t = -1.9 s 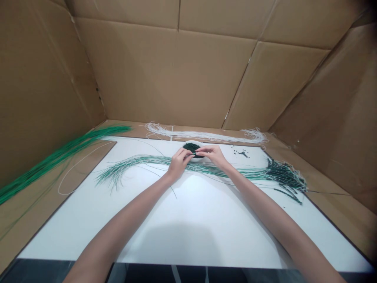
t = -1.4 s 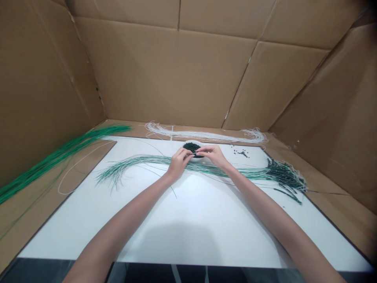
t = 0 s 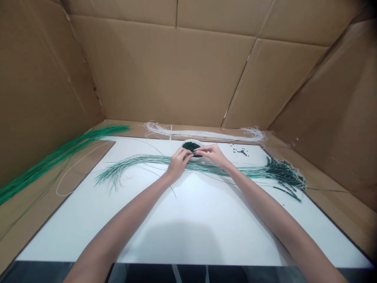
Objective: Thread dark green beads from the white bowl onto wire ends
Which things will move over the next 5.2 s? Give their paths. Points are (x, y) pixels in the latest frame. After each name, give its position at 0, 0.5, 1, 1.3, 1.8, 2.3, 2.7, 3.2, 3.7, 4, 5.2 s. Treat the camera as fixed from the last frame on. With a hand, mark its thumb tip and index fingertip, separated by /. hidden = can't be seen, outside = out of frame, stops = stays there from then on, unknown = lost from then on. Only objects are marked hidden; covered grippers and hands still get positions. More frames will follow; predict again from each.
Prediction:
left hand: (192, 155)/(193, 154) (192, 155)/(192, 154) (192, 155)/(192, 154) (192, 156)/(192, 154) (192, 156)/(192, 154) (192, 156)/(194, 154) (193, 155)/(193, 154) (192, 155)/(193, 147) (185, 154)/(187, 146) (186, 153)/(187, 151) (185, 153)/(185, 153)
right hand: (197, 153)/(194, 151) (198, 152)/(195, 154) (198, 152)/(195, 154) (197, 153)/(195, 155) (196, 153)/(193, 154) (195, 154)/(193, 155) (196, 153)/(193, 155) (200, 149)/(198, 151) (208, 142)/(206, 145) (208, 143)/(206, 146) (206, 145)/(204, 147)

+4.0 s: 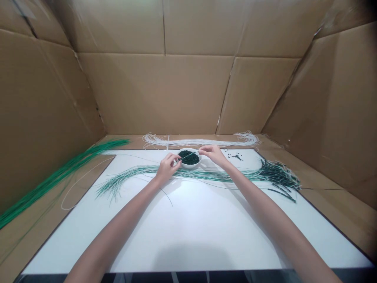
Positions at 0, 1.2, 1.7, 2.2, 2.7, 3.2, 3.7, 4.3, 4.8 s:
thin green wire strand with white end: (186, 156) (185, 158) (186, 158) (188, 159) (190, 160) (189, 160) (188, 158) (194, 154) (193, 151)
left hand: (180, 162)/(181, 159) (179, 162)/(179, 162) (179, 163)/(184, 159) (181, 166)/(186, 163) (181, 167)/(188, 164) (182, 168)/(188, 163) (184, 165)/(184, 162) (193, 156)/(194, 158) (192, 152)/(194, 155)

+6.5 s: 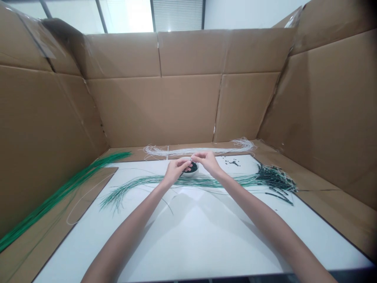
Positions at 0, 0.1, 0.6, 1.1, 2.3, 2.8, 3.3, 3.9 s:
left hand: (191, 162)/(193, 162) (191, 162)/(192, 163) (188, 162)/(190, 164) (187, 161)/(188, 163) (189, 160)/(193, 158) (190, 164)/(192, 160) (186, 169)/(189, 168) (193, 168)/(195, 170)
right hand: (192, 157)/(192, 159) (192, 157)/(193, 159) (192, 157)/(192, 159) (189, 158)/(188, 160) (191, 154)/(192, 157) (191, 163)/(192, 167) (197, 165)/(197, 170) (195, 166)/(195, 171)

